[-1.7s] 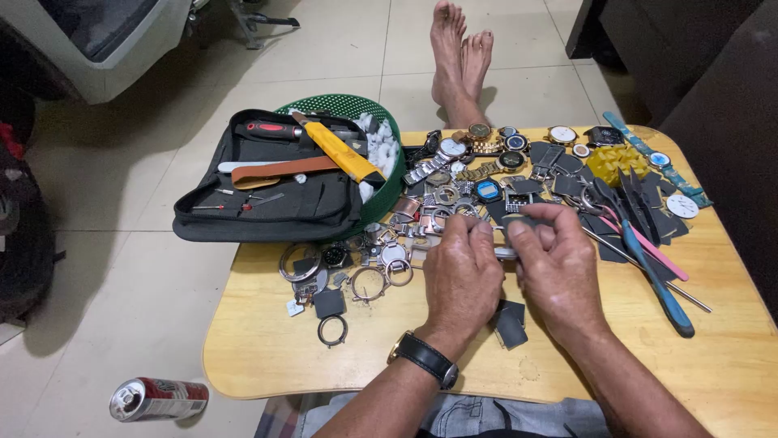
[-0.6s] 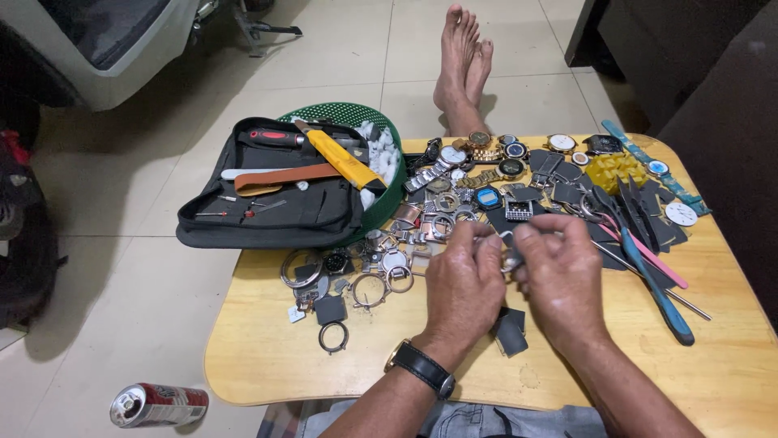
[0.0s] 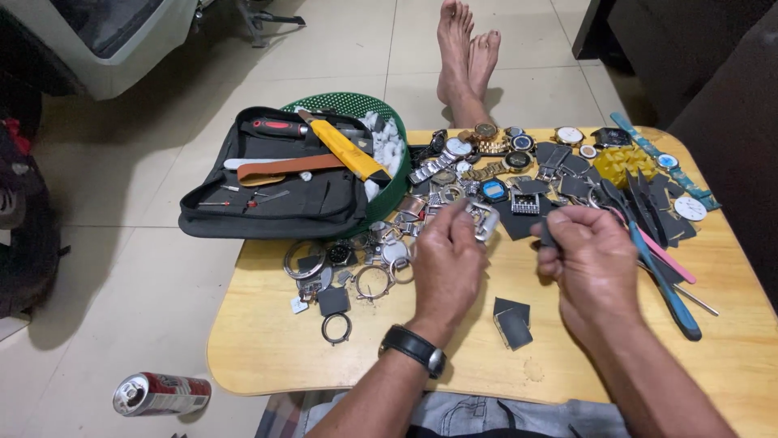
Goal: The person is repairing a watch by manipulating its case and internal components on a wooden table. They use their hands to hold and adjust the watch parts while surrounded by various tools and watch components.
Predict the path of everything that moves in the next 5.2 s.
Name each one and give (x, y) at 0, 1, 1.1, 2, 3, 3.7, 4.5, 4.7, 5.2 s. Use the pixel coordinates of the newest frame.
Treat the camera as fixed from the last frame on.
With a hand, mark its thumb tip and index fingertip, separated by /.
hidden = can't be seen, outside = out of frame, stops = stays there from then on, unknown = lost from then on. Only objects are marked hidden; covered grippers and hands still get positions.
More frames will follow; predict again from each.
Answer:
silver rectangular watch case: (481, 220) (500, 234) (503, 239) (503, 238) (504, 236) (503, 234) (498, 238) (504, 246) (505, 253)
small dark sandpaper piece: (546, 232) (516, 227) (518, 225) (548, 249) (539, 242) (519, 233) (507, 229) (507, 228) (504, 223)
stack of dark sandpaper squares: (512, 322) hidden hidden (538, 255) (545, 255) hidden hidden hidden hidden
left hand: (468, 221)/(463, 198) (484, 229)/(487, 207) (490, 234)/(497, 216) (494, 234)/(489, 222) (494, 233)/(491, 220) (489, 225)/(490, 217) (477, 224)/(484, 222) (479, 227)/(487, 224) (481, 228)/(490, 230)
right hand: (554, 218)/(562, 212) (512, 227)/(526, 223) (511, 224)/(531, 217) (558, 250)/(562, 238) (528, 253)/(549, 237) (523, 230)/(531, 225) (510, 228)/(522, 207) (515, 221)/(525, 203) (510, 220)/(517, 205)

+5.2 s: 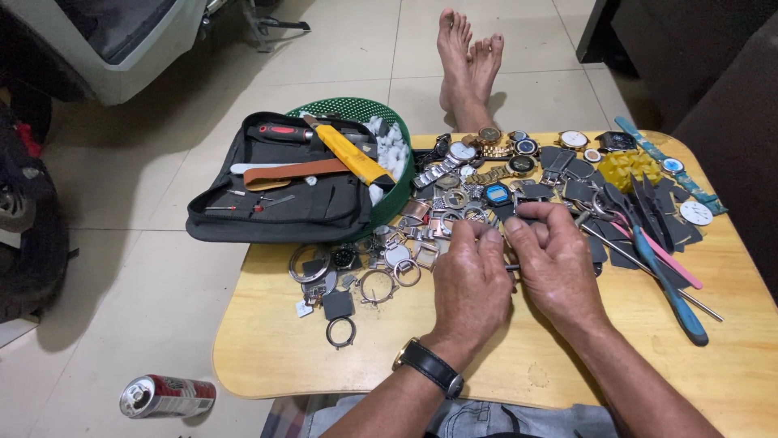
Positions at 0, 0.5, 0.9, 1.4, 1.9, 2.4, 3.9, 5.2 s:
left hand: (484, 233)/(494, 235) (478, 228)/(488, 233) (483, 230)/(487, 229) (483, 232)/(490, 231) (502, 243)/(512, 244) (498, 236)/(505, 238) (482, 234)/(492, 240) (496, 238)/(503, 231)

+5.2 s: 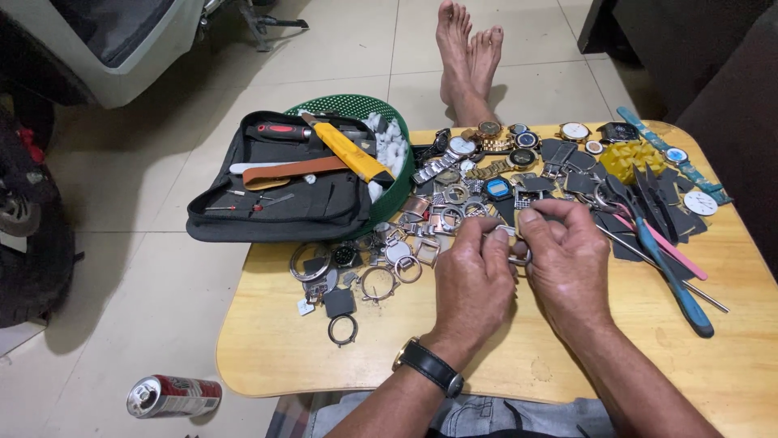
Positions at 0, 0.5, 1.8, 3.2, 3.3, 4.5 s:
small dark sandpaper piece: (520, 219) (520, 222) (529, 220) (509, 237) stops
right hand: (525, 213)/(535, 205) (530, 217)/(541, 204) (537, 216)/(545, 205) (513, 231)/(528, 212) stops

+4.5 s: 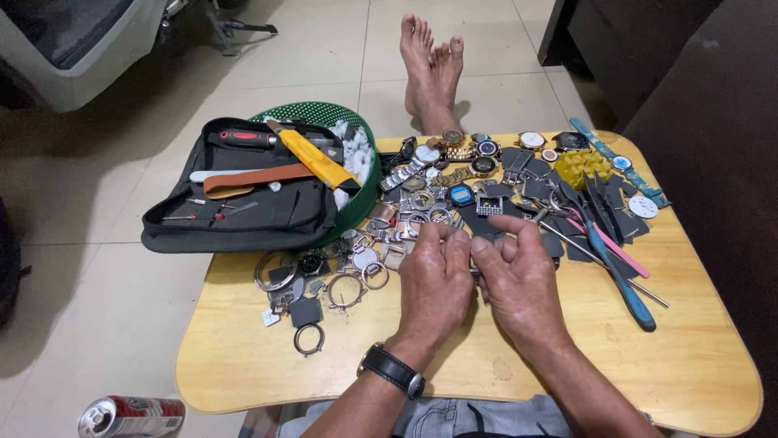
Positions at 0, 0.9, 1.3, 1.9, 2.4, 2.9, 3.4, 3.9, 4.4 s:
silver rectangular watch case: (474, 265) (484, 253) (476, 250) (478, 250) (489, 256) (473, 247) (483, 257) (487, 259) (481, 259)
small dark sandpaper piece: (475, 247) (489, 234) (483, 239) (482, 247) (498, 234) (483, 243) (488, 235) (491, 235) (483, 244)
left hand: (456, 234)/(465, 241) (459, 235)/(467, 241) (456, 233)/(460, 237) (459, 235)/(471, 242) (467, 241)/(478, 251) (456, 236)/(470, 229) (459, 241)/(471, 239) (472, 243)/(476, 249) (457, 237)/(467, 241)
right hand: (476, 244)/(492, 224) (495, 228)/(502, 218) (485, 237)/(498, 223) (486, 242)/(507, 222) (507, 232)/(519, 220) (489, 241)/(509, 217) (495, 234)/(501, 224) (495, 239)/(505, 224) (488, 241)/(498, 228)

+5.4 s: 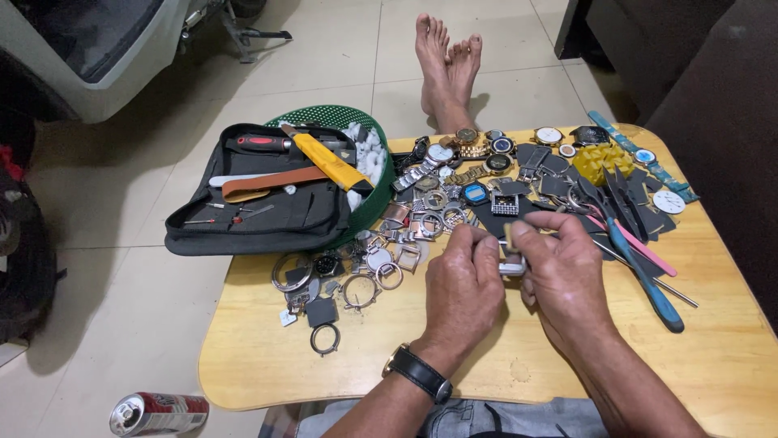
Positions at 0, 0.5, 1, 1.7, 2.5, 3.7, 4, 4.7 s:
silver rectangular watch case: (511, 260) (492, 251) (508, 254) (512, 255) (515, 260) (507, 256) (499, 249) (514, 256)
small dark sandpaper piece: (511, 232) (499, 249) (511, 234) (518, 234) (512, 234) (510, 239) (510, 243) (516, 230)
left hand: (483, 242)/(494, 247) (469, 235)/(479, 236) (488, 240)/(493, 237) (492, 241)/(503, 243) (492, 243)/(506, 248) (492, 244)/(501, 252) (486, 242)/(494, 242) (489, 242)/(504, 248)
right hand: (520, 226)/(531, 218) (502, 246)/(518, 226) (519, 230)/(533, 220) (525, 230)/(538, 220) (519, 229)/(525, 222) (519, 237)/(527, 225) (517, 244)/(522, 226) (523, 225)/(532, 214)

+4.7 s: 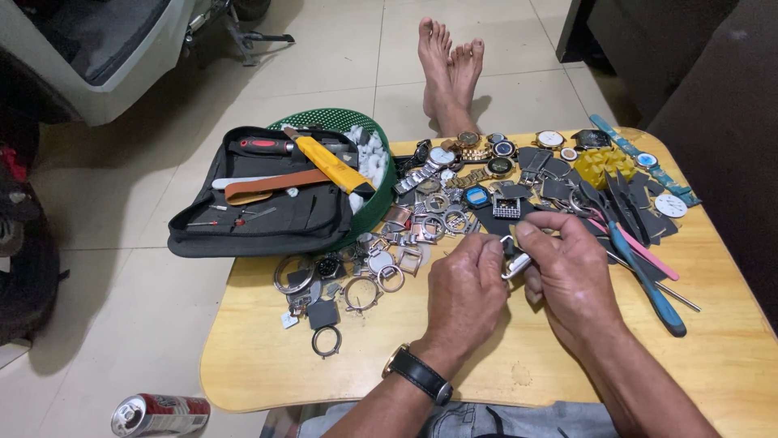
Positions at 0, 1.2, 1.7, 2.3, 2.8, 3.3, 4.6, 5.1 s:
small dark sandpaper piece: (517, 232) (504, 245) (507, 253) (516, 239) (516, 238) (514, 238) (517, 239) (510, 246)
left hand: (489, 244)/(504, 250) (481, 240)/(490, 238) (487, 241)/(493, 243) (496, 251)/(503, 245) (485, 248)/(501, 243) stops
right hand: (524, 228)/(532, 217) (509, 241)/(524, 222) (515, 256)/(520, 227) (523, 246)/(528, 224) (523, 234)/(534, 225) (521, 236)/(535, 222) (522, 242)/(528, 225) (521, 249)/(524, 230)

